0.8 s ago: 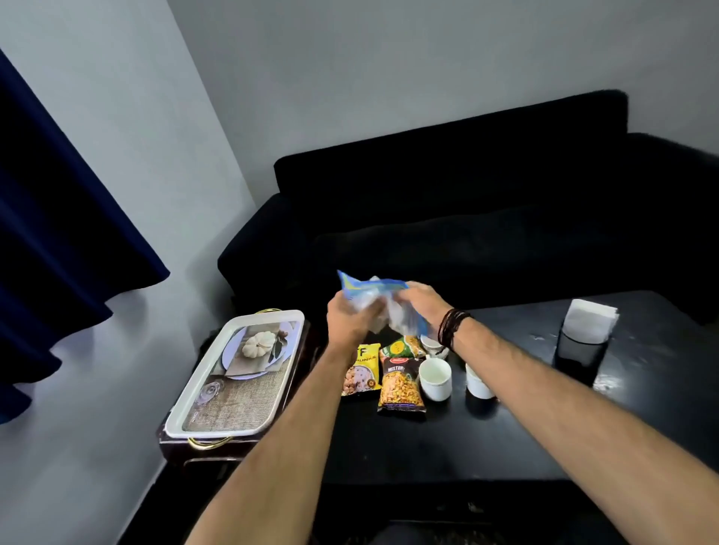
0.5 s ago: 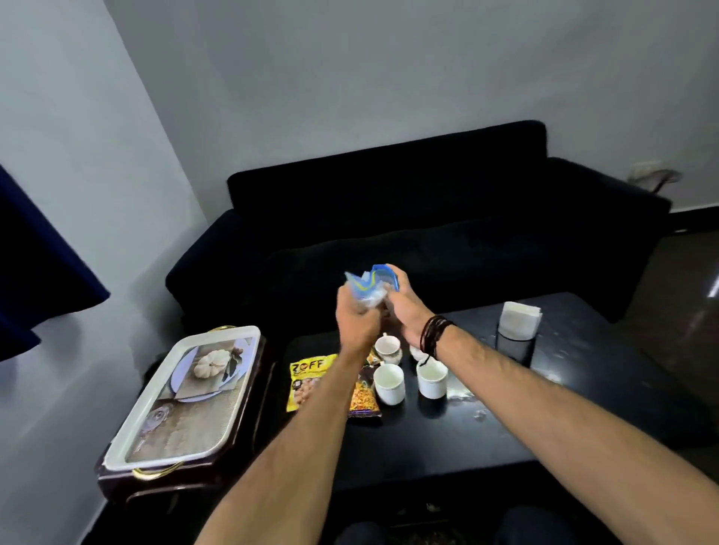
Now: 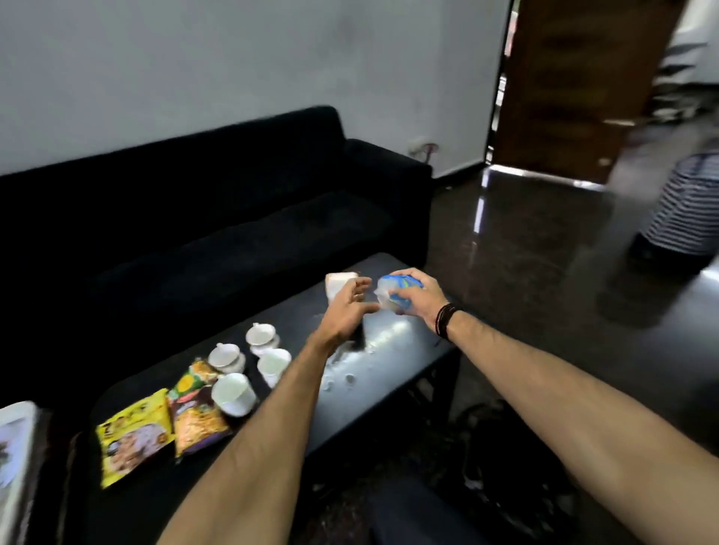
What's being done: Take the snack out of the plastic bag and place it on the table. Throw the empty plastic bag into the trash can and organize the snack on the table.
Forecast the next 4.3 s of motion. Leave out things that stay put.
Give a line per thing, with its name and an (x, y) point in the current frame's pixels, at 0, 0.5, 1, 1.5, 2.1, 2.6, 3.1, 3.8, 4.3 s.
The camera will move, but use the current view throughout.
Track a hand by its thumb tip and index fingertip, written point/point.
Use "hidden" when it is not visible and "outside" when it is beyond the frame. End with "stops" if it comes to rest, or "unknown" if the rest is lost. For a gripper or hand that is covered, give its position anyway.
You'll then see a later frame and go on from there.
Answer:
clear plastic bag with blue zip top: (397, 292) (527, 427) hidden hidden hidden hidden hidden hidden hidden
small green snack packet: (192, 380) (192, 380) (192, 380) (192, 380) (192, 380) (192, 380) (176, 384) (164, 377) (162, 381)
left hand: (376, 310)/(371, 283) (501, 422)/(497, 399) (467, 376)/(457, 357) (334, 346)/(316, 324) (144, 448)/(114, 436) (152, 432)/(135, 420) (150, 448)/(124, 439) (149, 448)/(121, 444) (141, 454)/(127, 438)
right hand: (392, 298)/(391, 282) (522, 426)/(528, 414) (488, 372)/(493, 348) (354, 318)/(358, 289) (171, 436)/(170, 407) (175, 449)/(177, 418) (155, 407)/(178, 374) (160, 403)/(161, 377) (176, 438)/(183, 410)

